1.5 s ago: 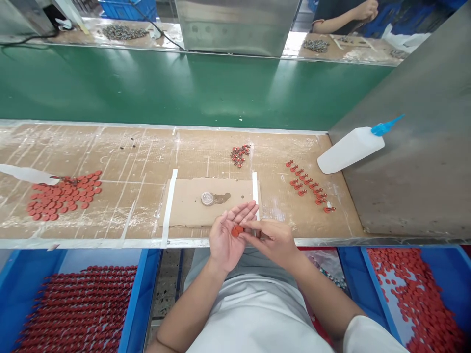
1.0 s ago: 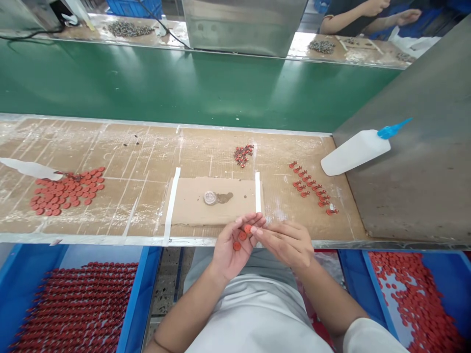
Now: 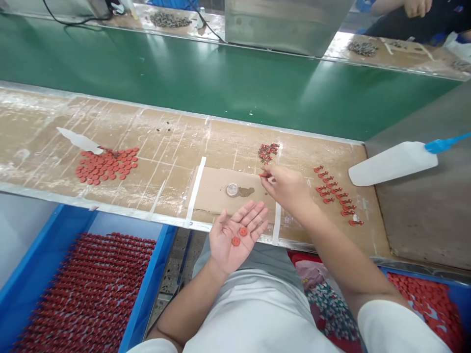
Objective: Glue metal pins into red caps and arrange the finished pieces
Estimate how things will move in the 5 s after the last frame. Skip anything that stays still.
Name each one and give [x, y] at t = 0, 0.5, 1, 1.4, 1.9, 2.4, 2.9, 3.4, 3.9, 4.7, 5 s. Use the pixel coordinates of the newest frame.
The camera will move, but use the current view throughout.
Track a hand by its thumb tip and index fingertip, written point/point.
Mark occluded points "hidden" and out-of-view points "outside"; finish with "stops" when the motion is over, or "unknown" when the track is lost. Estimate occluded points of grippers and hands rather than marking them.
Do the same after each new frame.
red round cap: [263, 174] [207, 154] [150, 160] [145, 156] stops
red round cap: [243, 231] [197, 241] [164, 252] [165, 240] [213, 228] [253, 218] [238, 212] [227, 211] stops
red round cap: [235, 241] [190, 254] [159, 267] [160, 254] [211, 237] hidden hidden hidden hidden hidden hidden
small red and metal pin: hidden hidden hidden hidden hidden hidden hidden hidden [274, 154] [257, 187] [260, 182]
left hand: [227, 209]/[254, 202] [177, 221]/[204, 207] [141, 236]/[166, 217] [138, 227]/[166, 204] [204, 206]/[226, 195] [253, 222]/[252, 213] [234, 213]/[236, 208] [223, 212]/[223, 207] stops
right hand: [265, 177]/[261, 171] [207, 155]/[206, 155] [158, 167]/[151, 167] [148, 176]/[142, 175] [224, 231]/[219, 218] [259, 222]/[260, 214] [275, 163]/[276, 161] [270, 156]/[271, 157] [275, 158]/[272, 157] [259, 190]/[254, 189] [258, 186]/[256, 181]

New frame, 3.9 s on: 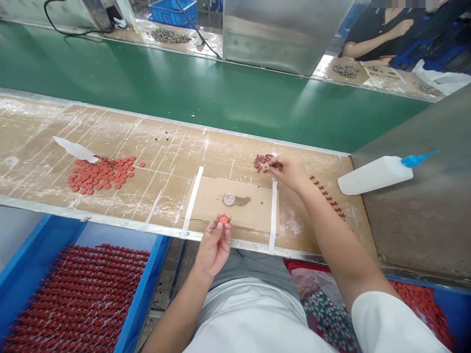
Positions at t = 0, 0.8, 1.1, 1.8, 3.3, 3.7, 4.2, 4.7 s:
red round cap: [224, 220] [223, 221] [221, 219] [221, 219] [235, 215] [237, 217] [233, 218] [233, 219]
small red and metal pin: [269, 165] [253, 197] [256, 192] [231, 195] [252, 204] [243, 215] [239, 216] [238, 218]
left hand: [222, 224]/[221, 216] [221, 225]/[220, 217] [219, 225]/[218, 216] [219, 224]/[218, 216] [231, 219]/[233, 211] [234, 218]/[237, 214] [230, 219]/[234, 213] [230, 220]/[232, 215]
right hand: [270, 168]/[267, 167] [255, 199]/[251, 199] [255, 196]/[252, 191] [232, 199]/[229, 194] [254, 207]/[256, 200] [249, 222]/[250, 214] [243, 224]/[244, 216] [242, 224]/[242, 216]

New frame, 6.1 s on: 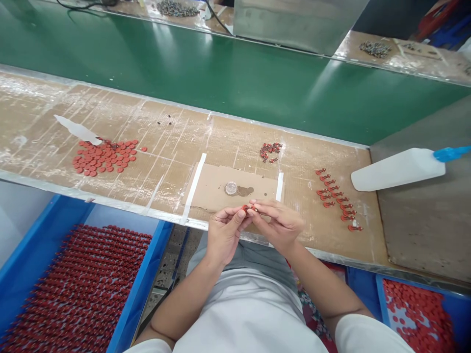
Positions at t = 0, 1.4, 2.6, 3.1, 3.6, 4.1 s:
red round cap: [244, 209] [271, 208] [297, 213] [337, 215] stops
small red and metal pin: [250, 207] [276, 207] [288, 213] [341, 216] stops
left hand: [243, 212]/[242, 211] [273, 215]/[270, 208] [272, 217]/[270, 207] [250, 206]/[264, 205] stops
right hand: [252, 215]/[255, 208] [274, 214]/[279, 208] [292, 218]/[297, 213] [336, 217]/[344, 213] [333, 216]/[348, 211] [336, 219]/[348, 212]

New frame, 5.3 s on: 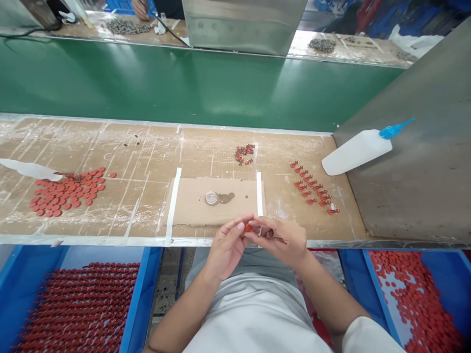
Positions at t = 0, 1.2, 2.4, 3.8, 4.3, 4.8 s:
red round cap: [248, 227] [211, 236] [194, 224] [200, 218] [211, 219] [212, 220]
small red and metal pin: hidden [247, 164] [211, 194] [224, 194] [219, 216] [219, 217]
left hand: [243, 225]/[250, 216] [210, 241]/[210, 228] [193, 229]/[193, 220] [196, 223]/[199, 215] [208, 223]/[210, 217] [208, 223]/[209, 217]
right hand: [252, 236]/[255, 219] [248, 166]/[243, 159] [210, 196]/[209, 193] [227, 195]/[228, 191] [224, 225]/[226, 214] [223, 224]/[224, 214]

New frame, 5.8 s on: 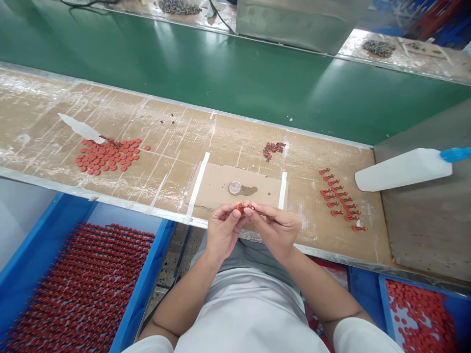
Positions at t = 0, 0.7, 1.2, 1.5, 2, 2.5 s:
red round cap: [239, 208] [246, 209] [249, 213] [252, 214] [258, 216] [259, 215]
small red and metal pin: [247, 207] [254, 209] [257, 211] [260, 214] [265, 214] [266, 213]
left hand: [238, 211]/[237, 206] [251, 215]/[247, 208] [260, 221]/[255, 215] [264, 222]/[262, 217] [275, 222]/[272, 217] [276, 223]/[273, 214]
right hand: [249, 215]/[253, 205] [258, 218]/[264, 210] [262, 221]/[273, 214] [267, 221]/[276, 215] [277, 219]/[286, 215] [278, 217]/[288, 211]

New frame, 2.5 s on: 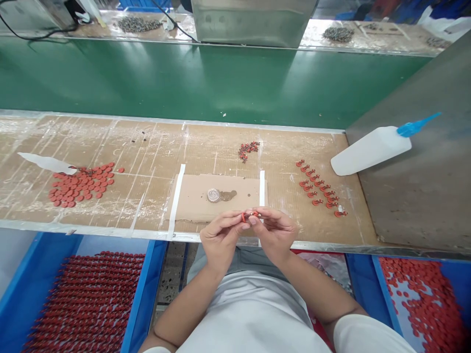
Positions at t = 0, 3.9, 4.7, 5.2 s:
red round cap: [245, 217] [320, 209] stops
small red and metal pin: [252, 214] [325, 207] stops

